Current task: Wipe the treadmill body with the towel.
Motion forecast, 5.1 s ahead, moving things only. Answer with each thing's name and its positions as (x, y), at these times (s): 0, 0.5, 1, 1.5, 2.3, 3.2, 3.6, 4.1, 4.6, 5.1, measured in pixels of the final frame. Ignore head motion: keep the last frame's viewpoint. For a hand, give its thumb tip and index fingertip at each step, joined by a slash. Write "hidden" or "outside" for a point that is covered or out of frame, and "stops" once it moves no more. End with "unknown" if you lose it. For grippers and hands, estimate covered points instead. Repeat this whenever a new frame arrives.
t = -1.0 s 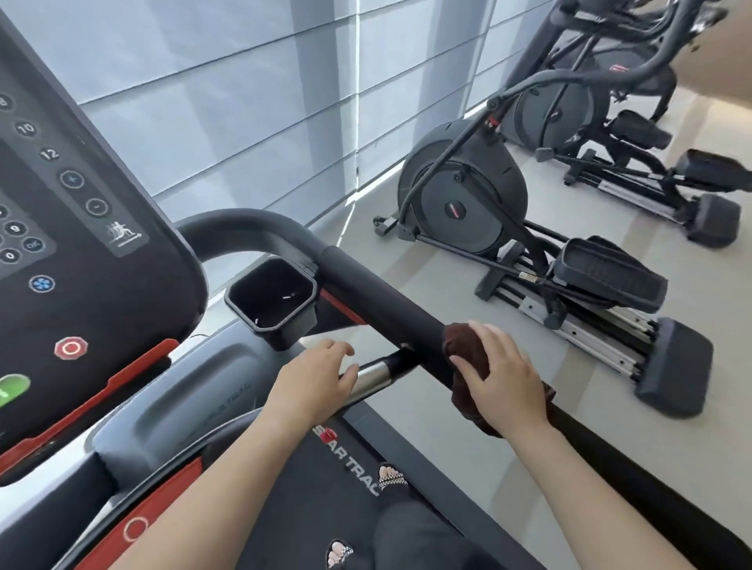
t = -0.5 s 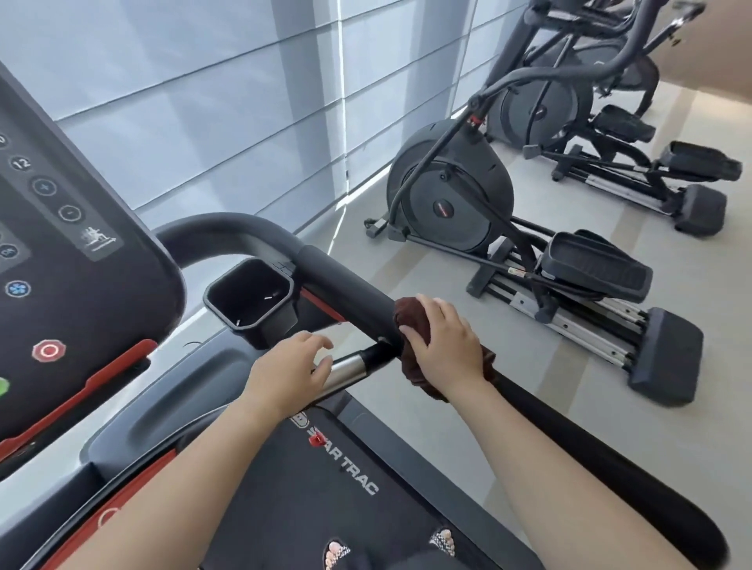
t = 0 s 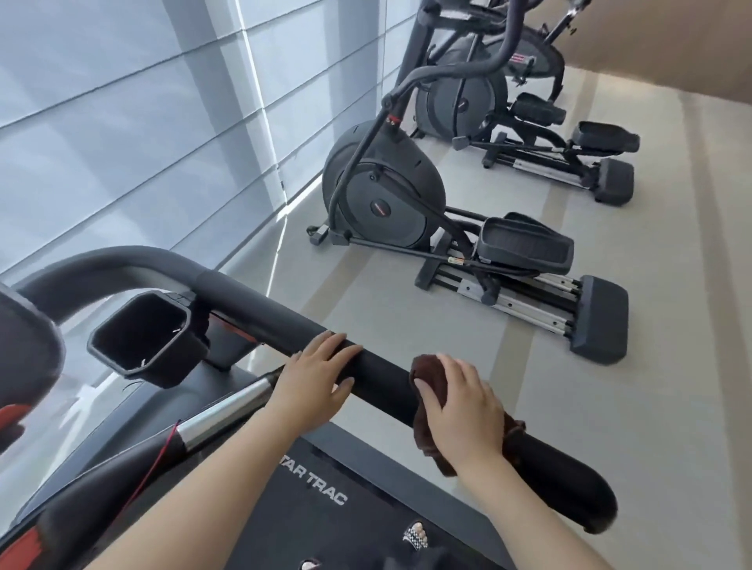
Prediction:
brown towel: (439, 411) (448, 411) (397, 388) (459, 421) (496, 446) (544, 469) outside outside hidden hidden
left hand: (351, 375)/(358, 340) (366, 377)/(358, 341) (343, 353)/(352, 341) (403, 369)/(404, 371) (450, 391)/(443, 394) (454, 395)/(454, 391) (650, 565)/(649, 540) outside outside unknown
right hand: (419, 380)/(439, 354) (431, 381)/(441, 351) (384, 358)/(406, 336) (434, 396)/(463, 374) (474, 426)/(510, 409) (518, 430)/(548, 413) outside outside unknown

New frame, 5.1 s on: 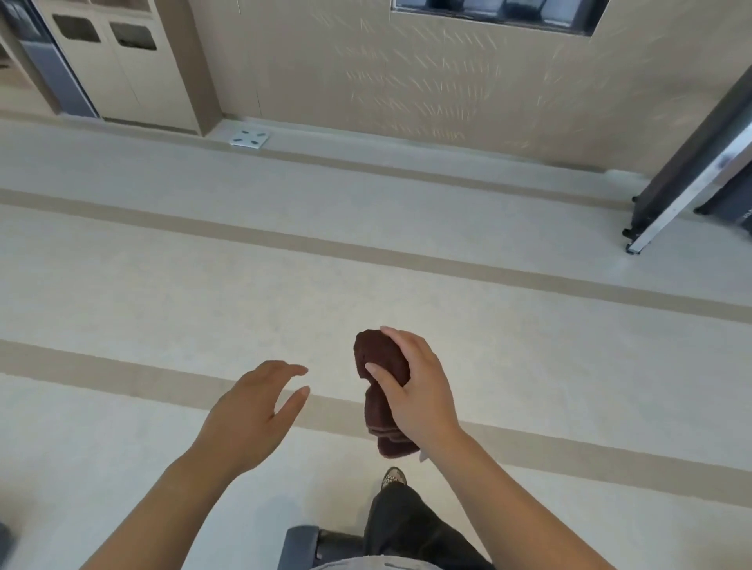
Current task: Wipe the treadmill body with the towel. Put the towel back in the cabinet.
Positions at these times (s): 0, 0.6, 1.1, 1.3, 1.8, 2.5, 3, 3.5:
brown towel: (384, 390) (327, 197) (275, 126) (259, 112) (200, 74) (159, 33) (116, 13) outside
left hand: (304, 387)/(310, 366) (290, 192)/(290, 190) (251, 122)/(251, 122) (238, 105)/(238, 106) (180, 70)/(178, 73) (140, 27)/(140, 29) (99, 8)/(99, 10) outside
right hand: (370, 360)/(377, 328) (318, 186)/(320, 174) (270, 119)/(272, 110) (254, 106)/(254, 97) (193, 71)/(190, 65) (153, 29)/(153, 24) (111, 10)/(111, 5) outside

